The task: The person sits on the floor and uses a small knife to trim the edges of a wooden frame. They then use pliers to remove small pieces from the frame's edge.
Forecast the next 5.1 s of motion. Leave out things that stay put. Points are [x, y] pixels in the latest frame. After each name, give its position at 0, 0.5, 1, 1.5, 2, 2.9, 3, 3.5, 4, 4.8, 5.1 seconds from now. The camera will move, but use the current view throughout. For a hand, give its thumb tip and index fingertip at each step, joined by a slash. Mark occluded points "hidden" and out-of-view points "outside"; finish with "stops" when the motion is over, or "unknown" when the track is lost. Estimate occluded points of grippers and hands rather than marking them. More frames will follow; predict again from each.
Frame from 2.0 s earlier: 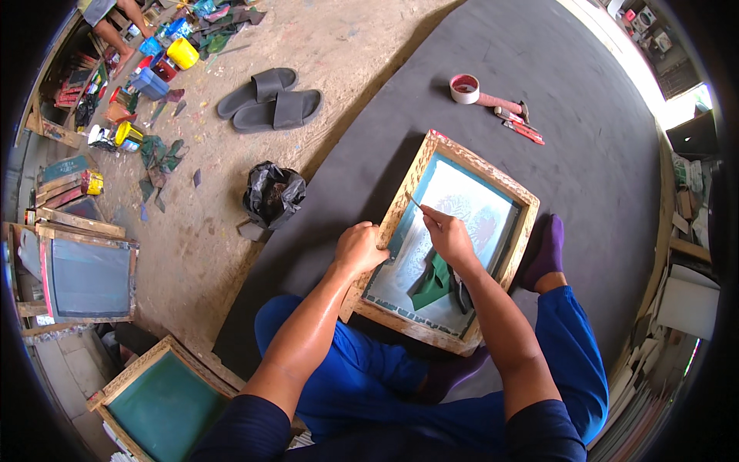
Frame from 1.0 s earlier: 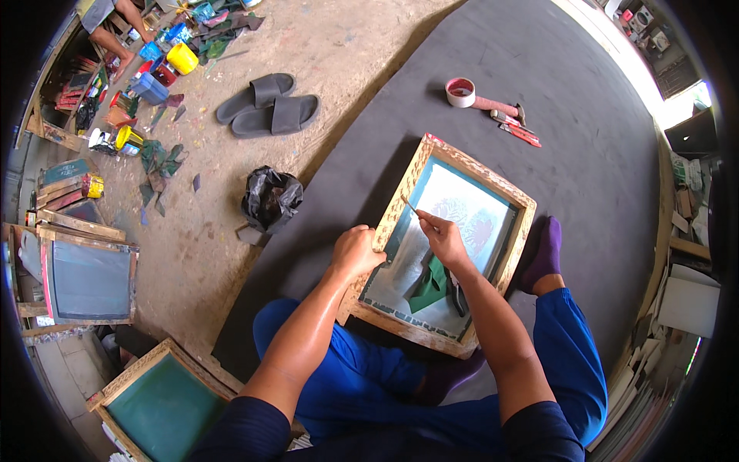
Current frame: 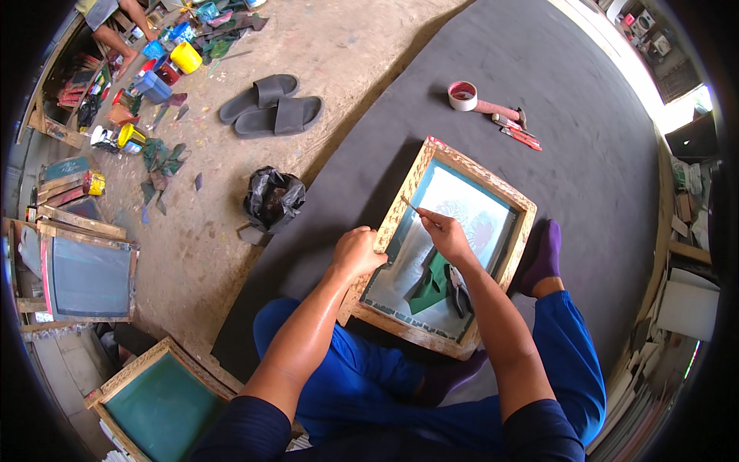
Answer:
left hand: [381, 256]/[371, 245] [380, 257]/[371, 245] [381, 257]/[373, 244] [382, 257]/[373, 245] [382, 257]/[373, 244] [386, 253]/[375, 239] [384, 253]/[375, 240] [382, 252]/[374, 240] [389, 251]/[375, 229] stops
right hand: [422, 217]/[417, 209] [424, 232]/[420, 223] [421, 237]/[419, 227] [422, 235]/[419, 225] [423, 229]/[418, 220] [425, 232]/[422, 222] [423, 232]/[421, 222] [423, 229]/[419, 226] [428, 226]/[425, 216] [428, 223]/[425, 212] [421, 220]/[418, 212]

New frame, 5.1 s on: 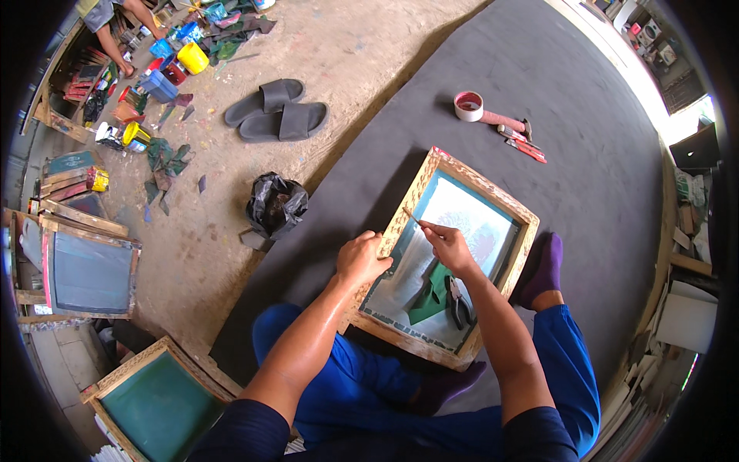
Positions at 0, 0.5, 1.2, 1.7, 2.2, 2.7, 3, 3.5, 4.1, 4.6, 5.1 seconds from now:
small knife: [417, 221] [427, 214] [427, 207] [427, 206] [427, 206] [426, 206] [423, 208] [421, 198] [426, 211] stops
right hand: [425, 230]/[422, 222] [436, 225]/[433, 216] [436, 217]/[433, 209] [435, 215]/[430, 205] [437, 218]/[433, 208] [436, 215]/[431, 207] [436, 216]/[430, 208] [431, 208]/[426, 204] [435, 222]/[433, 213] [434, 222]/[431, 215] [434, 222]/[427, 218]

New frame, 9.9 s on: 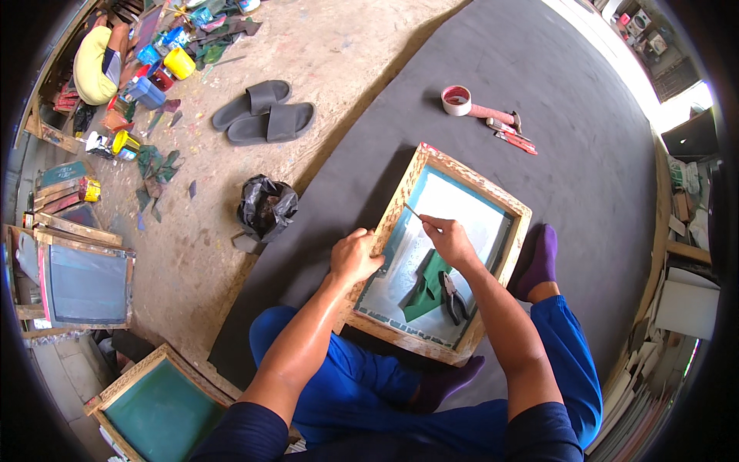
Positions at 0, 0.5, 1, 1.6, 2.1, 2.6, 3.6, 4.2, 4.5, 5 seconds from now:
small knife: [417, 215] [416, 213] [417, 216] [416, 195] [414, 195] [419, 197] [413, 197] [421, 203] stops
right hand: [425, 226]/[421, 217] [424, 225]/[421, 215] [427, 222]/[423, 216] [425, 206]/[422, 197] [425, 205]/[419, 199] [428, 209]/[425, 200] [423, 202]/[417, 196] [430, 215]/[427, 205] stops

